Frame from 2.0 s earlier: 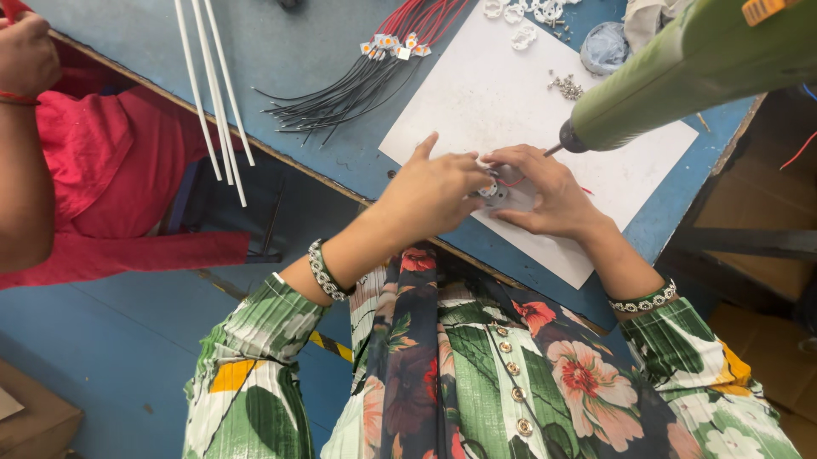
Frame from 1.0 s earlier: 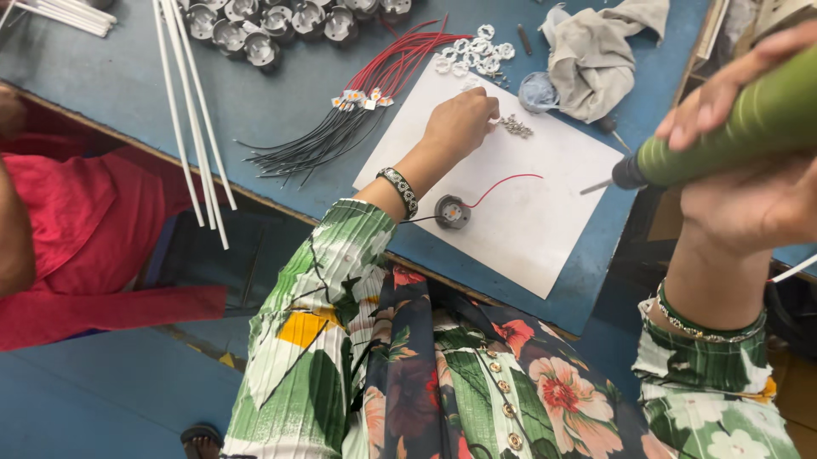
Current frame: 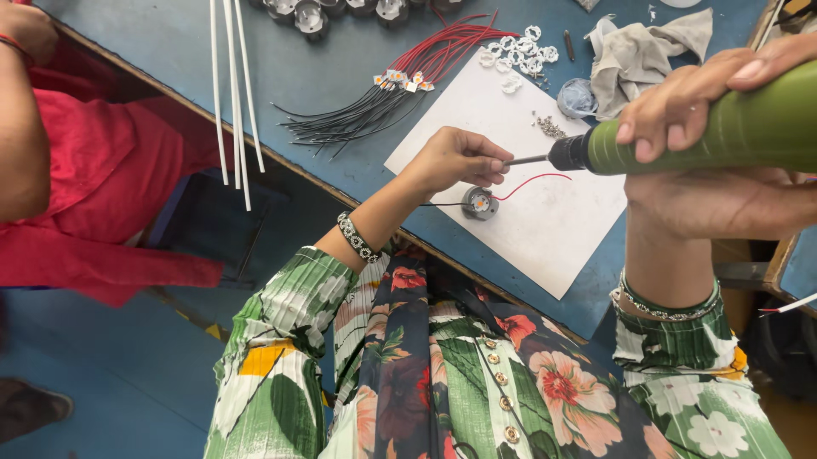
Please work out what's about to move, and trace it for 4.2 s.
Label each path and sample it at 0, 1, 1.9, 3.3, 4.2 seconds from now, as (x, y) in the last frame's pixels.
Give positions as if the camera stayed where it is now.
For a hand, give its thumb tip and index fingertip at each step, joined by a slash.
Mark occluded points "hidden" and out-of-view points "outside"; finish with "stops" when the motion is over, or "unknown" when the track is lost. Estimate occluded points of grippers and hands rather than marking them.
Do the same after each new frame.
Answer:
green electric screwdriver: (709, 131) (704, 133) (674, 185) (627, 101) (727, 177)
left hand: (498, 163)/(507, 158) (500, 171)/(506, 133) (468, 217)/(479, 217) (471, 204)/(478, 213) (473, 207)/(480, 188)
right hand: outside/(725, 93) outside/(709, 108) (776, 249)/(646, 165) (704, 132)/(563, 127) (792, 170)/(740, 147)

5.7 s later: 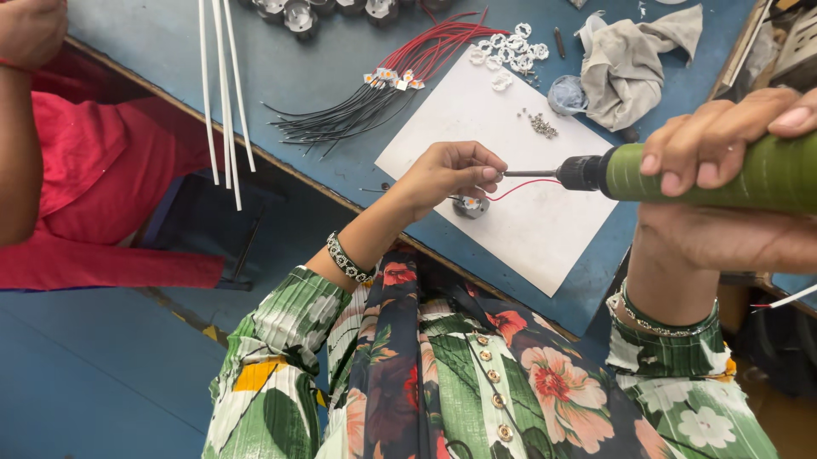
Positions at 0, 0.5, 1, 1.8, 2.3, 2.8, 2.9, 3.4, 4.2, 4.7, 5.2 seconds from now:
green electric screwdriver: (709, 172) (698, 169) (694, 180) (631, 151) (609, 118) (600, 105) (615, 124) (616, 164) (608, 174) (625, 172) (711, 219)
left hand: (494, 173)/(500, 169) (495, 172)/(505, 169) (462, 226)/(442, 202) (470, 227)/(471, 172) (470, 230)/(475, 184) (472, 229)/(476, 182) (475, 228)/(475, 181) (481, 226)/(470, 186) (487, 238)/(473, 198) (476, 240)/(478, 197) (501, 232)/(470, 185)
right hand: outside/(767, 138) outside/(745, 162) outside/(736, 143) (703, 208)/(584, 143) (680, 154)/(544, 130) (693, 137)/(546, 124) (726, 151)/(571, 122) (712, 211)/(593, 148) (701, 219)/(586, 160) (717, 214)/(606, 159) (810, 228)/(746, 215)

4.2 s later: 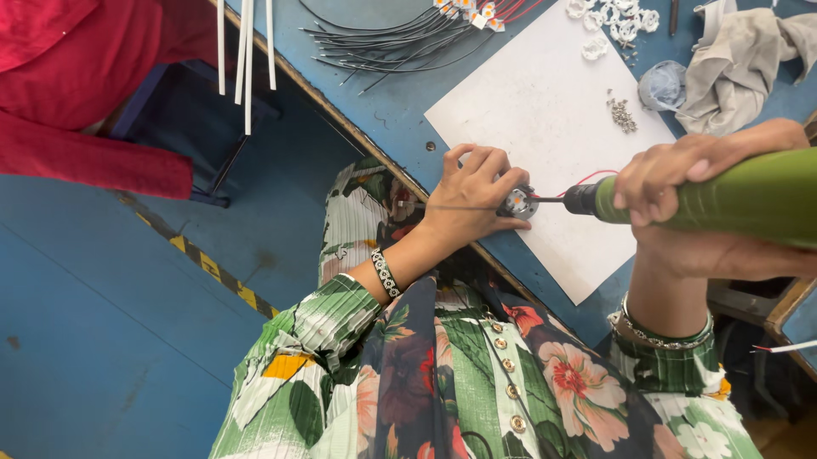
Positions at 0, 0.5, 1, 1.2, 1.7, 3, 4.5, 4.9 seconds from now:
round metal LED housing with red and black wires: (517, 201) (517, 199) (555, 207) (568, 221) (530, 206) (525, 207) (519, 208) (519, 202)
green electric screwdriver: (715, 198) (726, 201) (787, 264) (790, 263) (796, 267) (738, 195) outside outside
left hand: (525, 228)/(524, 182) (511, 227)/(530, 182) (574, 237)/(566, 180) (592, 255)/(579, 192) (542, 234)/(536, 186) (530, 228)/(518, 190) (494, 226)/(520, 195) (516, 233)/(530, 181)
right hand: outside/(702, 178) outside/(716, 179) outside/(815, 263) outside/(805, 263) outside outside/(714, 165) (546, 231)/(567, 212) (698, 155)/(713, 149)

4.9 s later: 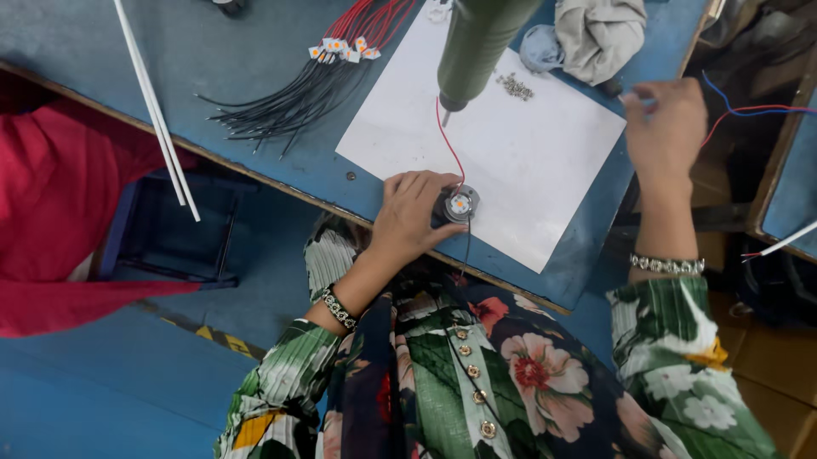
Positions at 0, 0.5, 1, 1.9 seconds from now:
metal T-handle tap wrench: (618, 92) (650, 150) (538, 232) (475, 204)
right hand: (623, 105)/(634, 95) (658, 165)/(664, 164) (519, 224)/(536, 211) (471, 204)/(481, 195)

